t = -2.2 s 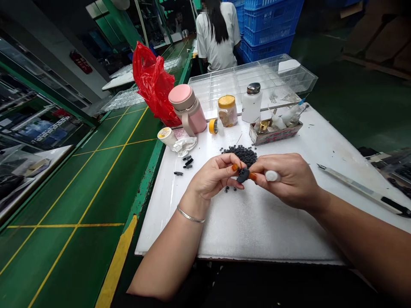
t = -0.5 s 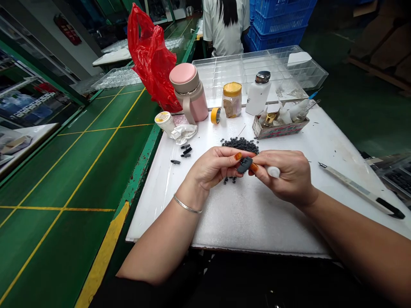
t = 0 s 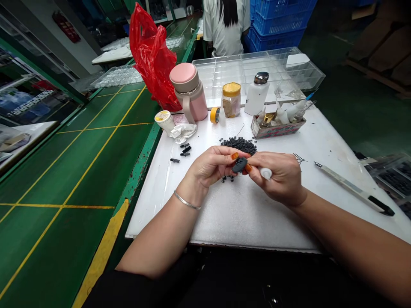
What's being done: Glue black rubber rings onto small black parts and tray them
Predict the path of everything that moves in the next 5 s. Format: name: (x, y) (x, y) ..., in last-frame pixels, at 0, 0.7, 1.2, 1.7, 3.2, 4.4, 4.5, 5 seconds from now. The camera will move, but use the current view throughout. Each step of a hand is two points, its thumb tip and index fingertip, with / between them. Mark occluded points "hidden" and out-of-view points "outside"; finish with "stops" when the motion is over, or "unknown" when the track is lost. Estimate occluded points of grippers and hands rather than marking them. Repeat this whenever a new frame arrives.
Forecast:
black oval plastic part: (240, 165) (247, 150) (249, 152) (249, 152) (252, 150) (249, 152) stops
small white glue bottle: (266, 173) (271, 159) (272, 163) (272, 167) (272, 163) (274, 163) (274, 164) (271, 165)
left hand: (239, 160)/(248, 156) (251, 153)/(243, 141) (253, 153)/(245, 142) (250, 155)/(246, 143) (250, 157)/(250, 146) (253, 158)/(251, 148) (252, 158)/(250, 150) (253, 159)/(248, 154)
right hand: (248, 167)/(242, 172) (250, 156)/(247, 159) (252, 158)/(250, 164) (255, 161)/(253, 165) (256, 156)/(255, 162) (254, 156)/(254, 165) stops

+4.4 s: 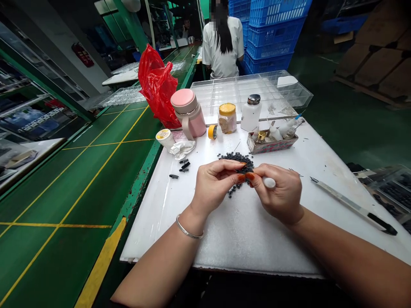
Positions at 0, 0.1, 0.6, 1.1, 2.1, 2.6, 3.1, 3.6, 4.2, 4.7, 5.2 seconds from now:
black oval plastic part: (245, 171) (245, 171) (243, 172) (246, 170) (245, 168) (246, 172) (245, 169) (246, 169) (246, 170) (240, 176) (238, 179)
small white glue bottle: (269, 182) (269, 183) (267, 184) (269, 184) (270, 179) (272, 179) (271, 177) (272, 177) (273, 182) (266, 181) (260, 184)
left hand: (248, 177)/(246, 167) (248, 177)/(245, 169) (248, 178)/(244, 173) (249, 176)/(246, 171) (245, 173)/(240, 158) (246, 175)/(241, 157) (246, 174)/(244, 161) (247, 175)/(243, 160) (245, 174)/(245, 164) (242, 168)/(244, 167) (237, 168)/(241, 169)
right hand: (249, 175)/(251, 184) (249, 176)/(250, 184) (249, 176)/(250, 185) (249, 175)/(249, 183) (247, 175)/(246, 176) (247, 176)/(248, 182) (248, 174)/(249, 180) (249, 174)/(249, 180) (249, 176)/(250, 183) (245, 178)/(248, 184) (243, 179)/(250, 189)

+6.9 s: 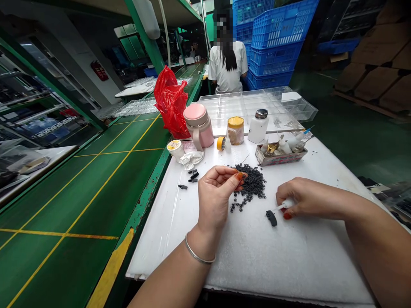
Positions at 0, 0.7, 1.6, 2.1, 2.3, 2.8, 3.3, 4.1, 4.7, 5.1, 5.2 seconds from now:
small white glue bottle: (288, 204) hidden (304, 214) stops
thin needle-tipped tool: hidden hidden hidden hidden hidden hidden (292, 155) (273, 185) stops
tiny pin with black ring: (244, 175) (255, 183) (243, 172) (240, 172) (239, 171) (235, 169) (236, 172) (249, 180) stops
left hand: (242, 174)/(236, 172) (254, 183)/(252, 176) (245, 173)/(240, 172) (244, 173)/(238, 169) (243, 173)/(238, 168) (238, 172)/(233, 166) (238, 172)/(235, 169) (251, 179)/(248, 177) (253, 178)/(251, 177) stops
right hand: (284, 215)/(282, 210) (256, 189)/(252, 192) (298, 134)/(292, 139) (258, 125)/(269, 131) unknown

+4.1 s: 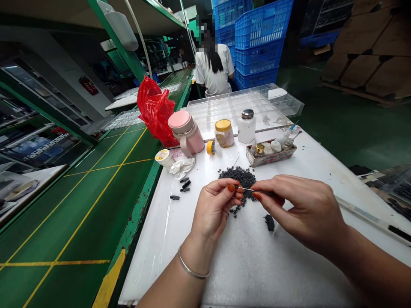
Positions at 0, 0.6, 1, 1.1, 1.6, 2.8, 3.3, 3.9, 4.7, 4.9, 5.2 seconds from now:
tiny pin with black ring: (236, 187) (238, 188) (238, 187) (238, 188) (241, 189) (240, 188) (238, 188) (236, 186) (237, 188) (226, 184) (226, 181)
left hand: (238, 186)/(236, 183) (239, 185)/(239, 183) (241, 185)/(240, 184) (241, 186)/(240, 184) (241, 187)/(242, 186) (236, 188)/(239, 187) (234, 188)/(238, 187) (231, 186)/(234, 184) (234, 188)/(237, 186) (226, 183)/(227, 179) (230, 181)/(226, 177)
right hand: (260, 194)/(254, 193) (260, 193)/(254, 193) (260, 196)/(254, 196) (261, 196)/(255, 196) (258, 194)/(253, 198) (255, 185)/(259, 201) (256, 187)/(260, 201) (254, 189)/(256, 196) (252, 188)/(258, 209) (256, 184)/(269, 209) (259, 183)/(269, 203)

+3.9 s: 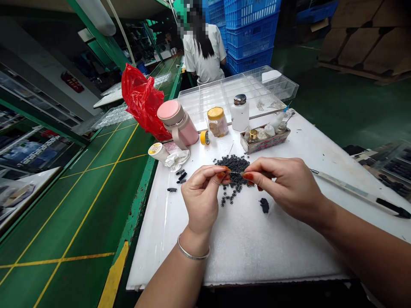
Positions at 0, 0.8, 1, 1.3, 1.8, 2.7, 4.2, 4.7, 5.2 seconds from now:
thin needle-tipped tool: (249, 175) (253, 179) (258, 179) (259, 175) (260, 178) (260, 176) (258, 175) (260, 168) (307, 114)
tiny pin with black ring: (228, 173) (229, 174) (218, 172) (218, 169) (223, 170) (227, 173) (225, 170) (223, 170) (220, 167)
left hand: (224, 173)/(226, 171) (226, 174)/(229, 172) (219, 170)/(219, 167) (221, 168)/(218, 165) (227, 170)/(224, 167) (228, 170)/(228, 167) (228, 171)/(225, 167) (227, 170)/(224, 166) (222, 168)/(220, 164)
right hand: (246, 174)/(248, 181) (243, 173)/(251, 193) (247, 169)/(261, 192) (250, 167)/(261, 186) (247, 177)/(248, 183) (250, 176)/(249, 181) (249, 176)/(248, 178) (257, 169)/(255, 170) (306, 117)/(298, 108)

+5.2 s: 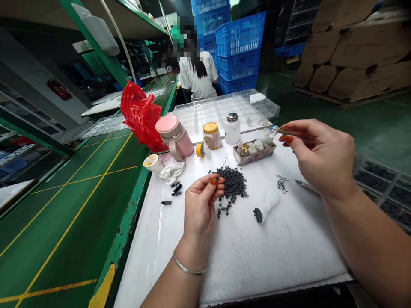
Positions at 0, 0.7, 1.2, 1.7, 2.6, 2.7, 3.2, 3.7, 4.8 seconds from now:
black oval plastic part: (258, 215) (258, 215) (258, 215) (258, 215) (258, 215) (258, 215) (258, 216) (252, 182) hidden
small white glue bottle: (270, 201) (270, 201) (270, 201) (272, 209) (273, 196) (275, 198) (264, 207) (266, 177) (288, 171)
tiny pin with black ring: (217, 179) (213, 179) (213, 174) (214, 176) (218, 178) (219, 179) (215, 176) hidden (233, 184)
left hand: (219, 179)/(217, 175) (214, 178)/(213, 175) (215, 179)/(212, 175) (216, 176)/(214, 172) (221, 179)/(219, 175) (221, 179)/(219, 175) (217, 177)/(215, 173) (243, 213)/(252, 216) (236, 188)/(235, 185)
right hand: (288, 136)/(282, 128) (257, 140)/(251, 145) (277, 153)/(272, 157) (280, 203)/(274, 205) (267, 202)/(270, 204) (266, 206)/(269, 206) (259, 214)/(257, 212) (246, 185)/(248, 184) (271, 175)/(279, 165)

